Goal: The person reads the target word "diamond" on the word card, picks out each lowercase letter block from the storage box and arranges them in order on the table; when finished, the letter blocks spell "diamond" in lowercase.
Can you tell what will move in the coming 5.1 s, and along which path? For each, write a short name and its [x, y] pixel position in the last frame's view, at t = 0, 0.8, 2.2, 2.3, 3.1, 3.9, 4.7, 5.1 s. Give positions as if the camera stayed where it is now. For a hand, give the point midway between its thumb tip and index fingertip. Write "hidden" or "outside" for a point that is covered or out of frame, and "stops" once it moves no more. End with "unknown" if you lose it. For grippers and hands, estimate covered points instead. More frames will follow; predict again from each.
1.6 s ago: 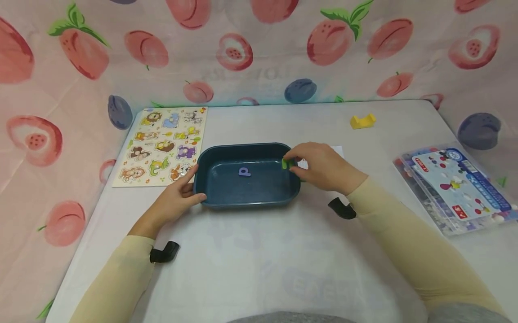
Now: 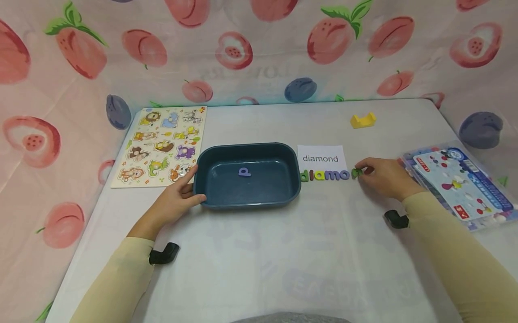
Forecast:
purple letter d block: [244, 172] [244, 172] [244, 172] [244, 172] [244, 172] [243, 172] [250, 176] [251, 181]
right hand: [358, 173] [352, 175] [335, 164] [327, 165] [265, 175] [247, 180] stops

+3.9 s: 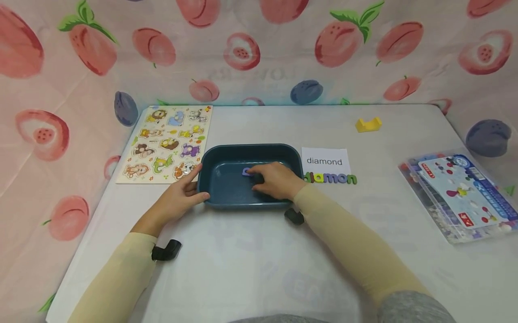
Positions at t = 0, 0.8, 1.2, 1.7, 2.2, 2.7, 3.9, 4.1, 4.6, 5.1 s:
purple letter d block: [248, 172] [254, 177] [255, 181] [255, 182] [254, 184] [255, 182] [266, 172] [276, 171] [304, 169] [334, 169]
right hand: [251, 180] [252, 179] [252, 181] [252, 181] [251, 182] [253, 180] [265, 171] [275, 170] [306, 167] [335, 167]

